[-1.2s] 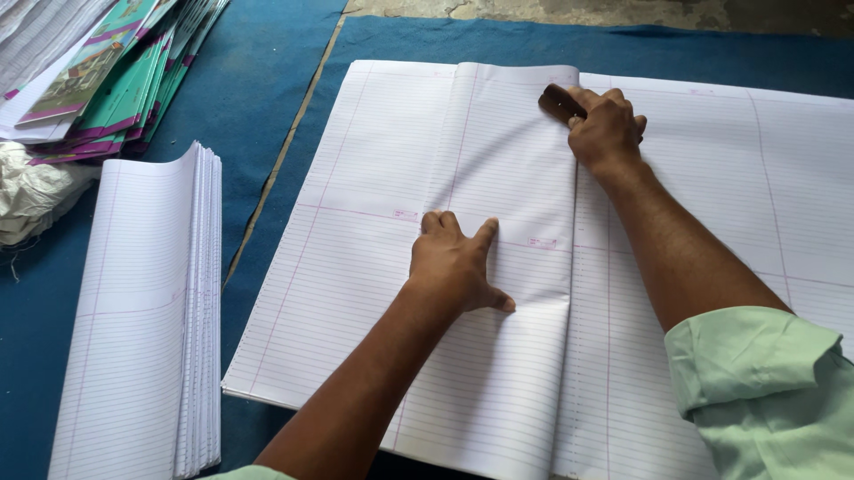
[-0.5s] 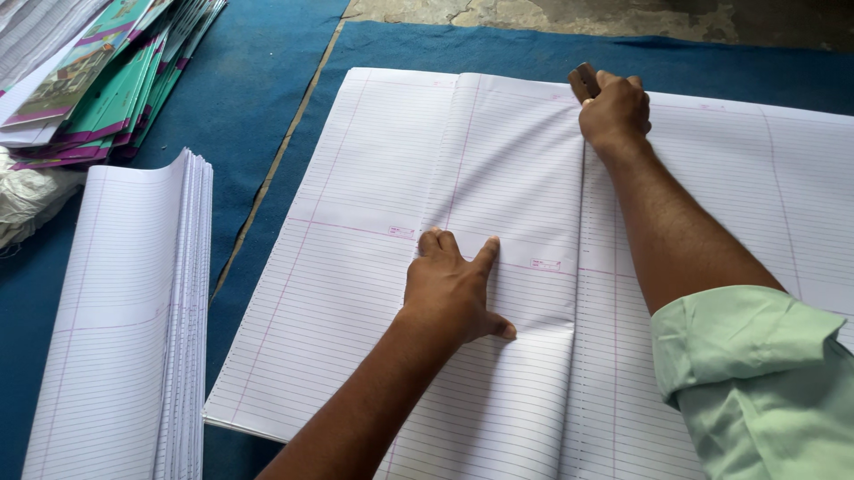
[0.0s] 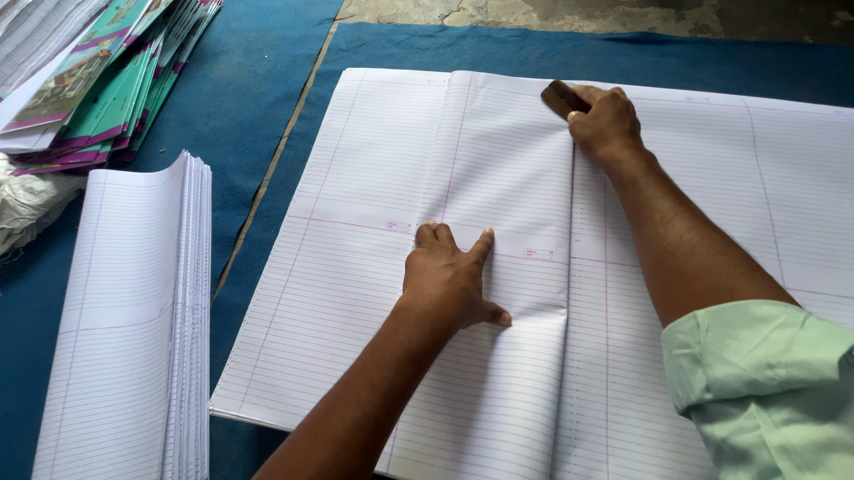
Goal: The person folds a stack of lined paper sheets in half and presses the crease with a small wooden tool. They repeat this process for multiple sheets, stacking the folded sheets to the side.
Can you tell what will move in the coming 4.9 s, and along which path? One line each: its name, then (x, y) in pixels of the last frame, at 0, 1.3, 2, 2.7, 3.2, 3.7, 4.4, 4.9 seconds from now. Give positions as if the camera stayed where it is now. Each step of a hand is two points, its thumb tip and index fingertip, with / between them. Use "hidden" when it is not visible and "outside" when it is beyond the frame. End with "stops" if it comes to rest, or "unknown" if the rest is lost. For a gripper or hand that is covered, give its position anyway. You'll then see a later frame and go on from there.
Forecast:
small dark wooden creasing tool: (571, 104) (561, 208) (557, 277) (558, 351) (556, 412) (557, 429) (736, 355) outside
folded bundle of lined paper sheets: (496, 267) (491, 251) (495, 243) (496, 246) (496, 247) (495, 245) (482, 228) (482, 240)
left hand: (508, 332)/(487, 229) (481, 314)/(487, 217) (482, 305)/(488, 215) (481, 303)/(487, 214) (481, 300)/(482, 215) (476, 297)/(475, 226) (457, 276)/(479, 238) (552, 321)/(506, 290)
right hand: (569, 117)/(575, 86) (566, 215)/(553, 184) (566, 279)/(546, 246) (570, 357)/(539, 321) (574, 420)/(536, 389) (574, 432)/(534, 407) (713, 343)/(684, 301) outside

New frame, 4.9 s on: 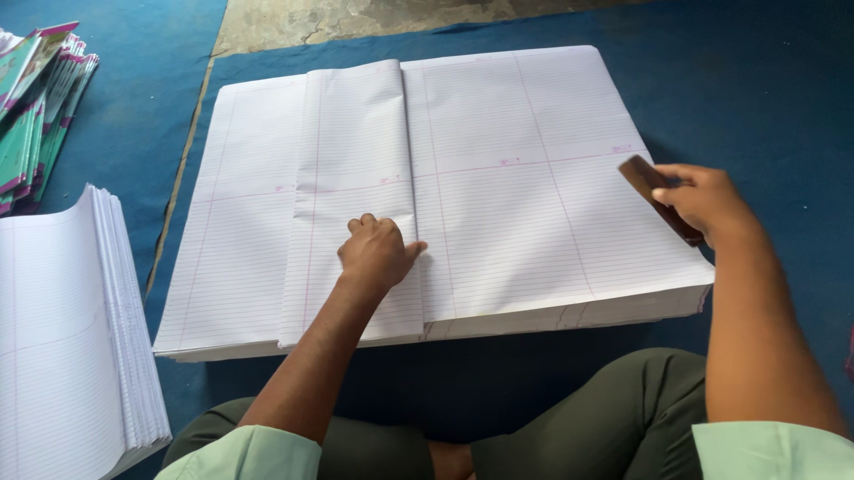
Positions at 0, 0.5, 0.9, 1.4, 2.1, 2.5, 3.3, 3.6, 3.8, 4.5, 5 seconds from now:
small dark wooden creasing tool: (659, 197) (711, 296) (691, 320) stops
folded bundle of lined paper sheets: (352, 200) (352, 199) (351, 200) (348, 202) (347, 203) (352, 197) (438, 169) (406, 180) (390, 191) (386, 205) (353, 202)
left hand: (420, 247)/(385, 237) (417, 243)/(392, 217) (418, 240)/(389, 204) (405, 228)/(383, 195) (395, 222)/(386, 188) (399, 202)/(392, 192) (401, 120)/(399, 105) (365, 151)/(362, 133) (340, 185)/(343, 171) (349, 219)/(322, 213) (308, 213)/(294, 203)
right hand: (652, 195)/(652, 169) (694, 249)/(691, 246) (685, 272)/(684, 270) (721, 193)/(722, 188) (556, 180)/(559, 171) (474, 198)/(478, 183) (481, 176)/(468, 201) (462, 194)/(458, 211) (442, 211)/(449, 224) (428, 240)/(441, 225) (402, 237)/(405, 228)

